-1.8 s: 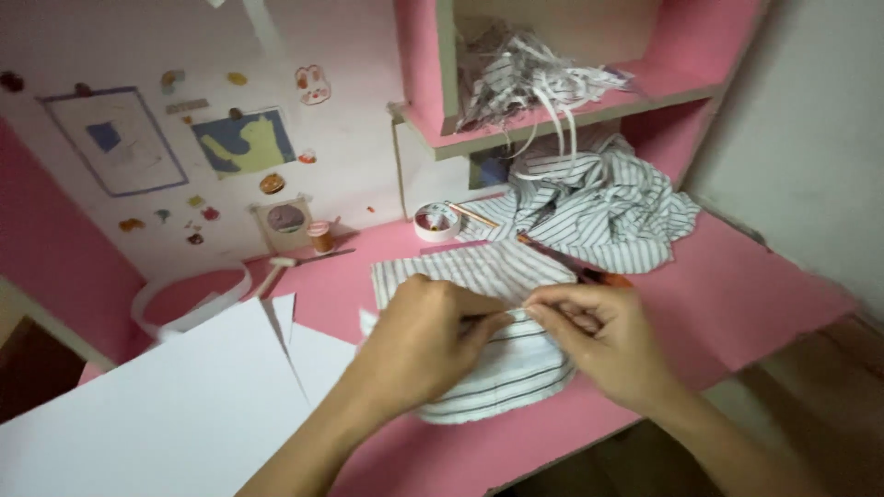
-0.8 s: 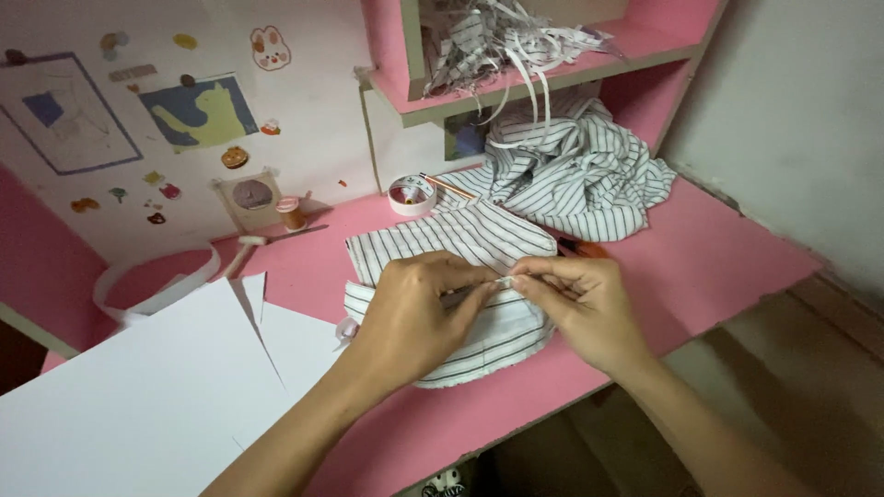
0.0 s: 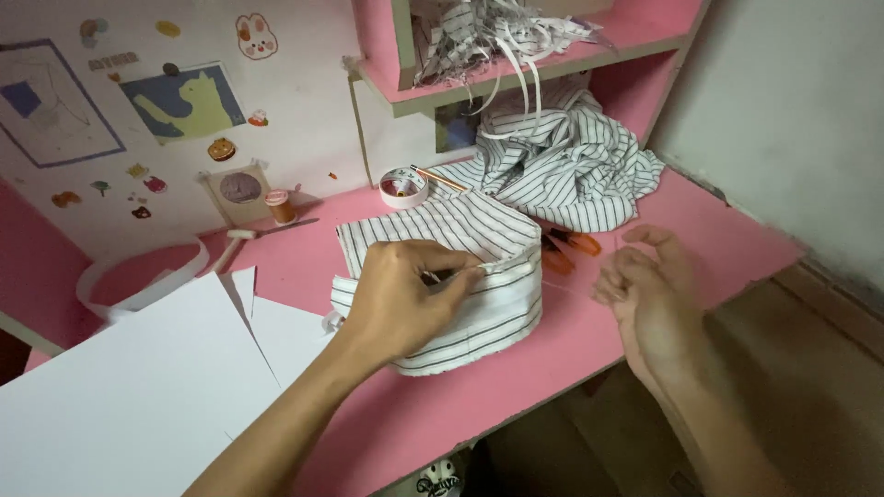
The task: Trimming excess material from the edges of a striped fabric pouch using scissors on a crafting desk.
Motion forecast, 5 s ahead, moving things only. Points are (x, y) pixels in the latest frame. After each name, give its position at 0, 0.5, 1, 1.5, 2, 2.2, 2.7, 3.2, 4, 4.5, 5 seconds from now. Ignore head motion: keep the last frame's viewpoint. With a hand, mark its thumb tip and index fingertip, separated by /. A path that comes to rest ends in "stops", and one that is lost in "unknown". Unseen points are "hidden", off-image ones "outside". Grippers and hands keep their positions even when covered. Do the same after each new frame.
striped fabric pouch: (449, 280) (447, 281) (445, 279) (445, 277) (455, 264) (457, 271) (474, 308) (462, 303) (450, 295) (443, 286) (430, 282)
sewing needle with thread: (608, 283) (500, 284) (490, 272) (491, 272) (507, 289) (511, 307) (518, 363) (502, 355) (491, 346) (494, 329) (490, 329)
left hand: (472, 275)/(481, 267) (469, 271)/(479, 273) (469, 268)/(478, 264) (473, 276)/(481, 276) (503, 305)/(504, 293) (494, 317)/(502, 315) (508, 379)/(510, 372) (489, 377)/(499, 364) (479, 363)/(488, 354) (467, 335)/(474, 331) (445, 326)/(456, 323)
right hand: (622, 263)/(629, 235) (513, 291)/(494, 282) (507, 282)/(487, 274) (507, 279)/(488, 274) (518, 292)/(502, 293) (518, 310)/(504, 310) (526, 371)/(515, 362) (509, 362)/(502, 353) (500, 351)/(490, 340) (501, 333)/(492, 323) (497, 339)/(487, 326)

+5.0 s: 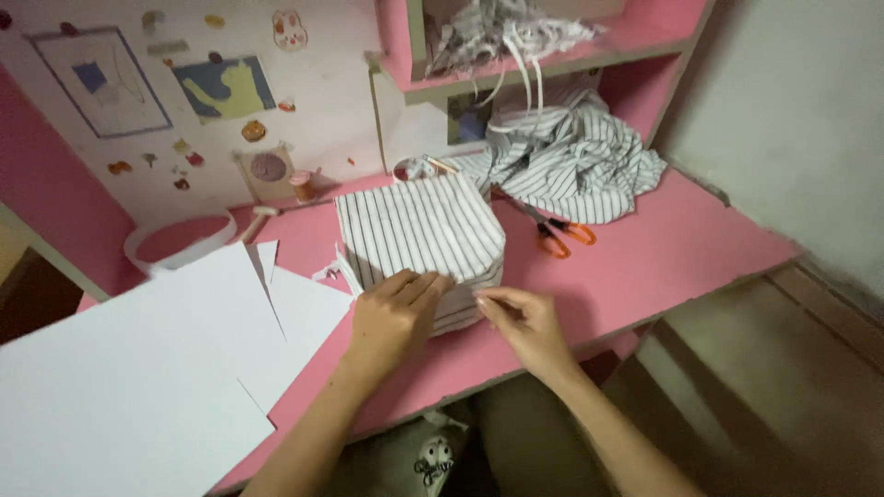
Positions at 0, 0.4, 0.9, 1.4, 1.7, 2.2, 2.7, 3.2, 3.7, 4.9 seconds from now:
striped fabric pouch: (424, 248) (437, 259) (440, 268) (437, 282) (433, 274) (422, 271) (419, 267) (414, 269) (408, 261) (412, 261)
sewing needle with thread: (477, 295) (504, 249) (481, 261) (544, 166) (528, 192) (488, 232) (447, 268) (447, 279) (428, 297) (420, 311)
left hand: (434, 287)/(445, 286) (456, 284)/(460, 280) (457, 298)/(464, 296) (443, 323)/(457, 318) (423, 329)/(431, 317) (362, 272)/(330, 277) (340, 220)/(339, 233) (410, 325)/(414, 297) (407, 310)/(412, 312) (402, 304)/(412, 308)
right hand: (481, 304)/(474, 293) (509, 256)/(506, 246) (477, 270)/(473, 278) (533, 174)/(543, 172) (533, 202)/(526, 196) (498, 240)/(483, 217) (456, 277)/(448, 272) (456, 279)/(441, 279) (441, 286)/(433, 300) (427, 302)/(431, 318)

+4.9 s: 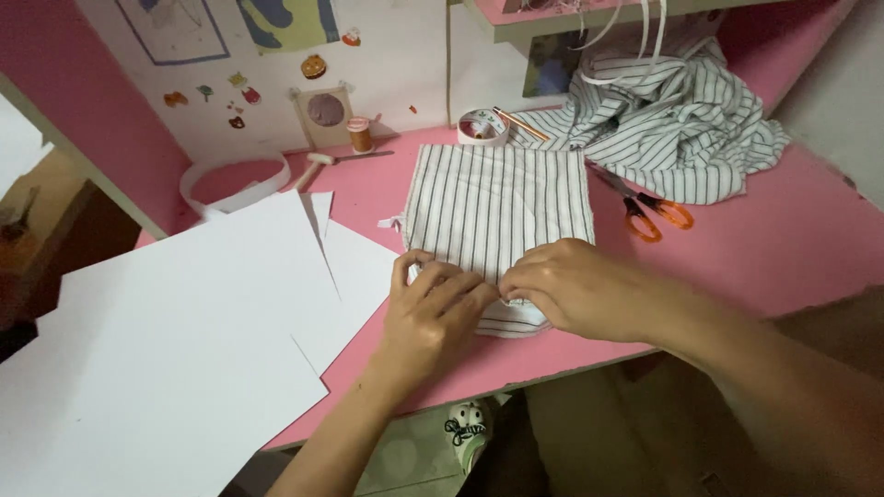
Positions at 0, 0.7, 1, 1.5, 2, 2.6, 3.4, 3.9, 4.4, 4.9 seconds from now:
striped fabric pouch: (499, 235) (501, 248) (498, 246) (497, 248) (491, 243) (535, 277) (567, 292) (550, 259) (548, 259) (556, 254)
sewing needle with thread: (501, 294) (520, 283) (517, 272) (509, 287) (504, 283) (548, 230) (567, 249) (566, 256) (574, 262) (583, 268)
left hand: (483, 285)/(494, 290) (495, 290)/(498, 292) (493, 288)/(499, 288) (491, 289)/(494, 296) (489, 288)/(499, 292) (531, 260)/(541, 257) (561, 269)/(576, 270) (550, 259)/(566, 258) (549, 288)/(557, 287) (566, 277)/(574, 272)
right hand: (511, 285)/(512, 303) (536, 276)/(525, 250) (524, 258)/(518, 250) (515, 282)/(517, 281) (508, 282)/(510, 278) (547, 222)/(549, 224) (575, 230)/(569, 242) (592, 247)/(583, 242) (594, 251)/(585, 228) (587, 285)/(583, 293)

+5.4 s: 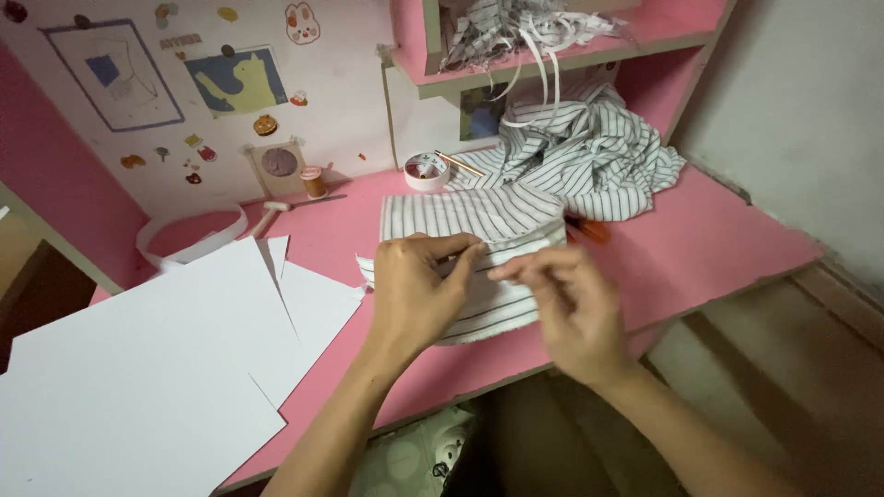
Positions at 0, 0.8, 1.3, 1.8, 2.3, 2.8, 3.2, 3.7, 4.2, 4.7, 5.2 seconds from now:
striped fabric pouch: (470, 260) (463, 270) (451, 288) (462, 304) (463, 308) (466, 310) (466, 307) stops
sewing needle with thread: (490, 275) (520, 263) (493, 280) (506, 300) (513, 302) (517, 303) (518, 297) (521, 288) (564, 246) (519, 279) (539, 289)
left hand: (475, 255)/(485, 248) (469, 272)/(482, 249) (467, 296)/(470, 290) (477, 294)/(484, 289) (484, 293)/(492, 286) (488, 297)/(500, 289) (487, 299)/(499, 290) (492, 296)/(507, 287) (499, 303)/(507, 307) (510, 314)/(508, 342) (507, 308)/(512, 308)
right hand: (523, 270)/(522, 272) (533, 282)/(511, 264) (501, 280)/(495, 268) (517, 308)/(508, 304) (528, 310)/(509, 309) (532, 311)/(513, 308) (540, 303)/(519, 303) (532, 294)/(521, 288) (566, 257)/(571, 244) (515, 277)/(509, 278) (544, 293)/(538, 283)

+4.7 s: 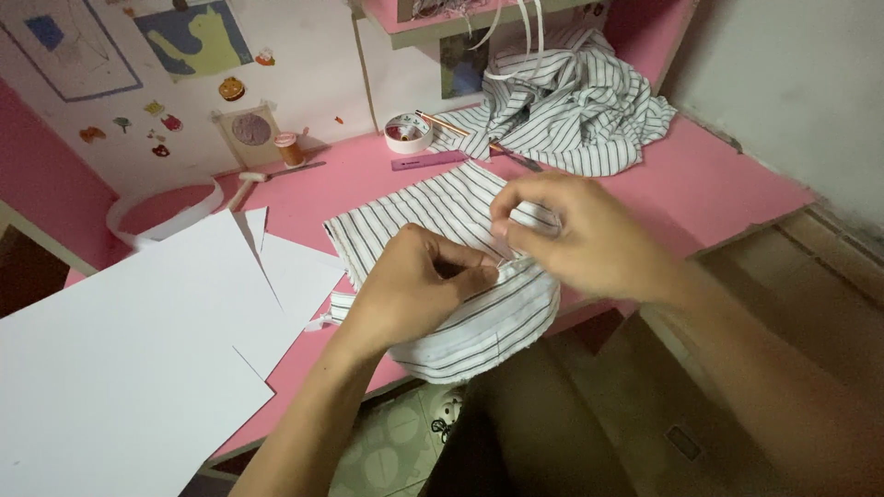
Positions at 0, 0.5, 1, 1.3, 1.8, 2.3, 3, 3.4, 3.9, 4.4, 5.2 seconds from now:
striped fabric pouch: (453, 271) (455, 268) (455, 265) (453, 265) (447, 262) (449, 258) (443, 238) (457, 241) (468, 254) (457, 254) (446, 261)
sewing needle with thread: (501, 235) (522, 243) (530, 253) (538, 261) (544, 286) (578, 282) (500, 308) (506, 317) (512, 329) (519, 340) (495, 253)
left hand: (493, 271)/(492, 299) (490, 265)/(495, 265) (491, 257)/(499, 255) (490, 256)/(497, 254) (476, 242)/(478, 244) (471, 232)/(478, 239) (463, 215)/(470, 222) (476, 234)/(483, 248) (514, 268)/(509, 262) (469, 228)/(476, 235) (463, 250)/(475, 243)
right hand: (497, 233)/(491, 235) (527, 247)/(521, 237) (532, 265)/(526, 250) (540, 261)/(547, 276) (548, 293)/(525, 260) (583, 286)/(570, 287) (517, 323)/(500, 305) (456, 329)/(440, 341) (448, 329)/(418, 323) (534, 338)/(518, 313) (503, 264)/(493, 262)

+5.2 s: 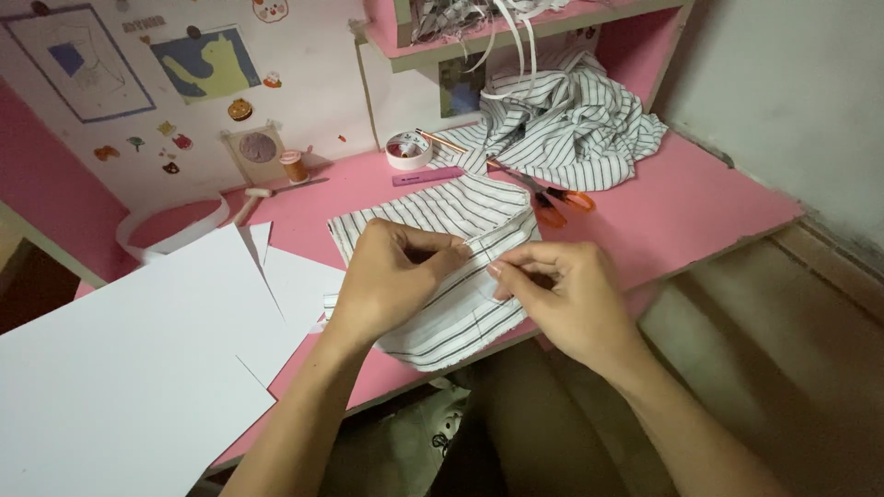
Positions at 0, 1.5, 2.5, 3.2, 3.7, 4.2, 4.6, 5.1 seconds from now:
striped fabric pouch: (442, 269) (444, 277) (447, 277) (449, 274) (452, 281) (451, 277) (450, 253) (420, 226)
sewing needle with thread: (489, 261) (488, 256) (518, 280) (523, 295) (597, 225) (599, 213) (555, 258) hidden
left hand: (459, 258)/(470, 252) (480, 271)/(491, 266) (480, 270)/(488, 265) (474, 265)/(483, 252) (477, 283)/(480, 273) (483, 272)/(484, 280) (497, 275)/(532, 275) (471, 258)/(473, 257)
right hand: (496, 271)/(487, 270) (492, 248)/(490, 254) (515, 264)/(510, 270) (530, 303)/(517, 240) (602, 239)/(593, 230) (601, 227)/(593, 212) (564, 265)/(545, 259) (561, 260)/(555, 253)

